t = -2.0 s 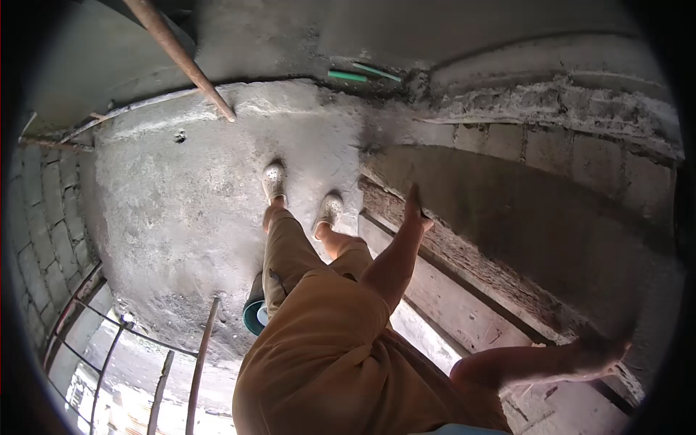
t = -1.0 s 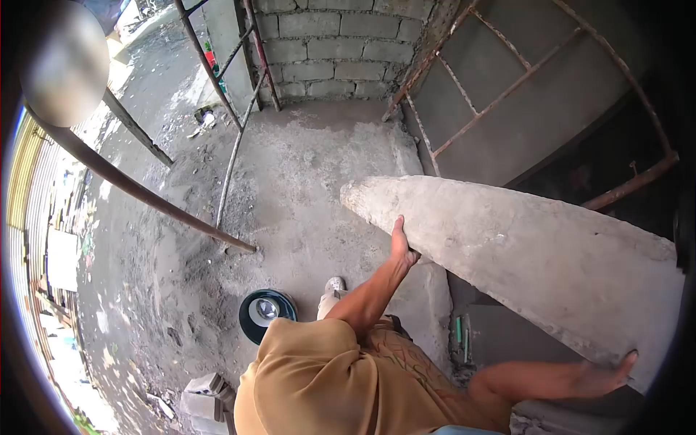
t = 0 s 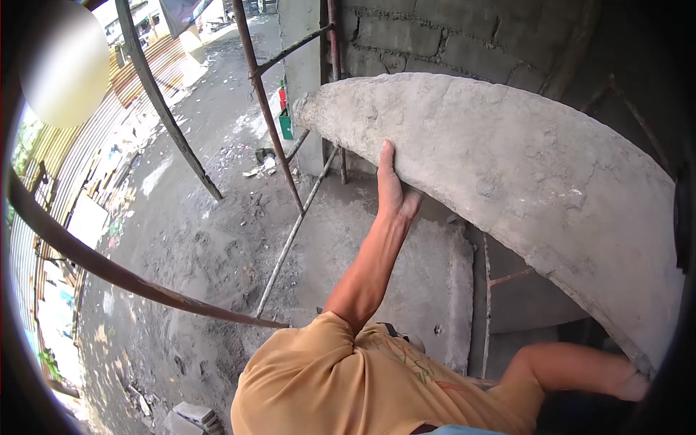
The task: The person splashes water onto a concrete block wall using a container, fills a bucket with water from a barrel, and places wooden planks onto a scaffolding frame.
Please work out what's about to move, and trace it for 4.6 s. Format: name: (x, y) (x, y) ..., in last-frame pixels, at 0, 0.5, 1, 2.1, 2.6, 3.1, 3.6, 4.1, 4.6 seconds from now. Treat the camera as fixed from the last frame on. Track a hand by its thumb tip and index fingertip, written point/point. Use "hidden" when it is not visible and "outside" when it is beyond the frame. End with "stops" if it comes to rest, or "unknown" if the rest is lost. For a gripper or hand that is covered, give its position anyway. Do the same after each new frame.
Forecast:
long cement-coated wooden plank: (522, 174) (475, 108) (462, 105) (423, 130) (436, 138) (418, 167) (371, 150) (411, 162) (430, 176)
left hand: (389, 142)/(409, 134) (331, 103)/(343, 98) (296, 92)/(309, 89) (297, 93)/(299, 97) unknown

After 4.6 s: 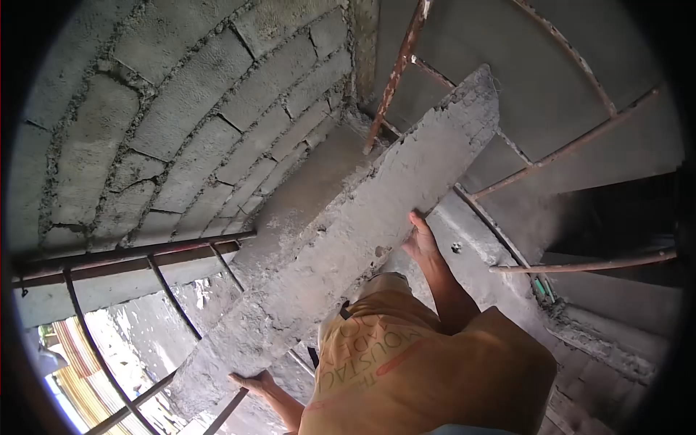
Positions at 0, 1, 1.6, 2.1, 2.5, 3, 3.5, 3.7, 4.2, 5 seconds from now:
long cement-coated wooden plank: (337, 245) (330, 233) (329, 238) (285, 269) (244, 233) stops
left hand: (230, 375)/(230, 362) (232, 375)/(232, 361) (230, 371)/(231, 354) (230, 379)/(231, 361) (306, 381)/(314, 378) (327, 394)/(335, 383) outside (365, 421)/(361, 412) (435, 405)/(430, 403) (433, 399)/(430, 397)
right hand: (411, 215)/(400, 203) (405, 195)/(395, 184) (411, 179)/(403, 172) (413, 186)/(407, 187) (442, 273)/(448, 267) (431, 303)/(431, 295) (431, 339)/(430, 319) (504, 325)/(506, 320) (514, 322)/(514, 318) (520, 332)/(520, 331)

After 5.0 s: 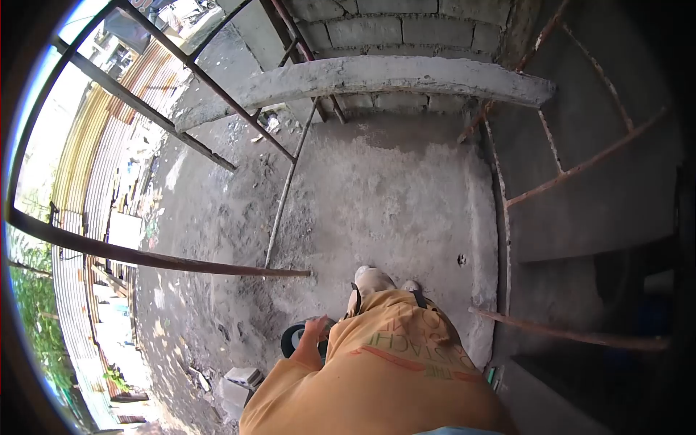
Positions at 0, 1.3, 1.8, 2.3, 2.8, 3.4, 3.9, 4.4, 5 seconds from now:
left hand: (328, 312)/(327, 314) (317, 238)/(314, 240) (315, 261)/(312, 264) (324, 250)/(320, 252) (327, 260)/(323, 262) (321, 286)/(316, 284) (318, 324)/(313, 323) (345, 303)/(339, 300) (326, 270)/(322, 270)
right hand: (456, 353)/(456, 356) (423, 331)/(426, 335) (417, 334)/(420, 337) (421, 333)/(425, 335) (409, 358)/(411, 362) (436, 368)/(438, 369) (434, 380)/(434, 380) (426, 386)/(425, 387) (429, 353)/(430, 355)

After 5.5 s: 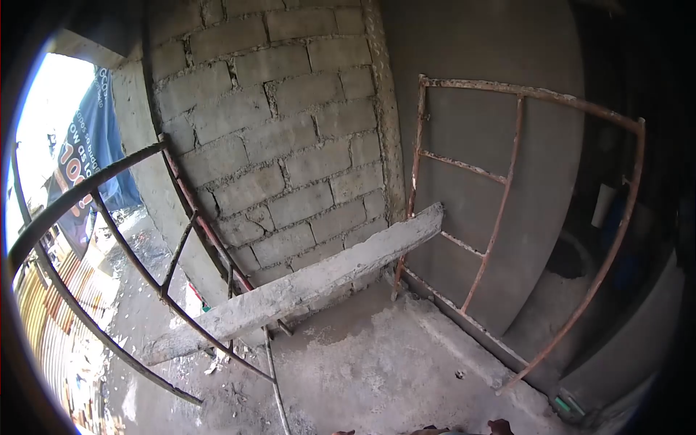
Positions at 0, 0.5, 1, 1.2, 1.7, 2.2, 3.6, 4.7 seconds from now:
rusty metal scaffolding frame: (497, 223) (497, 223) (497, 223) (497, 223) (497, 223) (497, 223) (509, 217) (465, 190)
left hand: (361, 434)/outside (362, 431)/outside (367, 420)/(365, 431) (371, 424)/(368, 434) (377, 427)/(371, 430) (389, 412)/(382, 416) (397, 187)/(401, 192) (414, 167)/(417, 177)
right hand: (485, 425)/(490, 426) (479, 420)/(493, 411) (492, 420)/(495, 421) (494, 425)/(498, 426) outside outside (493, 217)/(500, 222) (495, 222)/(494, 225)

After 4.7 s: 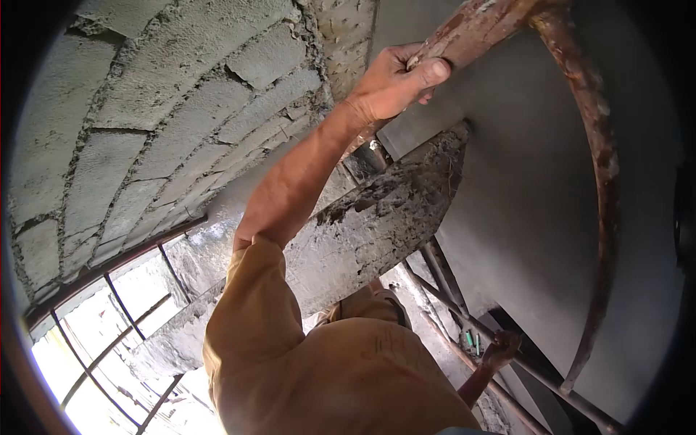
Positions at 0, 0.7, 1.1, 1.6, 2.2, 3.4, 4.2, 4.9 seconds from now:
long cement-coated wooden plank: (310, 261) (310, 261) (310, 261) (310, 261) (310, 261) (303, 279) (330, 286) (326, 280)
rusty metal scaffolding frame: (517, 359) (527, 371) (527, 387) (569, 342) (552, 339) (532, 354) stops
left hand: (449, 66)/(436, 83) (471, 34)/(447, 66) (465, 42)/(446, 40) (382, 339)/(378, 299) (363, 350)/(360, 327) (380, 187)/(343, 170) (402, 199)/(380, 193) (395, 199)/(377, 187)
right hand: (516, 336)/(509, 340) (517, 344)/(509, 352) (514, 346)/(506, 352) (512, 366)/(511, 362) (519, 340)/(511, 339) (524, 337)/(516, 347) (521, 335)/(513, 346) (522, 330)/(515, 342)

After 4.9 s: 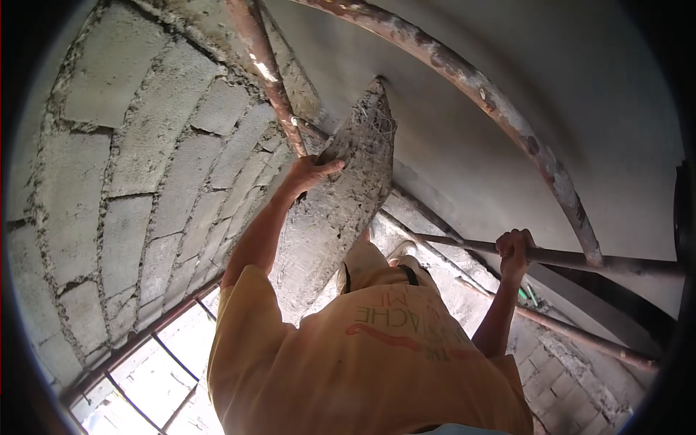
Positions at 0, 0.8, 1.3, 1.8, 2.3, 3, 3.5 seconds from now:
long cement-coated wooden plank: (310, 250) (309, 251) (314, 252) (250, 275) stops
rusty metal scaffolding frame: (538, 257) (540, 253) (537, 235) (513, 263) (505, 248) stops
left hand: (340, 165)/(330, 165) (343, 166)/(329, 164) (348, 169)/(333, 158) (391, 335)/(373, 319) (325, 375)/(330, 361) (337, 382)/(332, 383) (430, 388)/(426, 379)
right hand: (517, 233)/(516, 248) (516, 232)/(515, 246) (509, 219)/(510, 233) (510, 249)/(505, 254) (454, 334)/(469, 308) (447, 389)/(448, 387) (449, 407)/(446, 405)

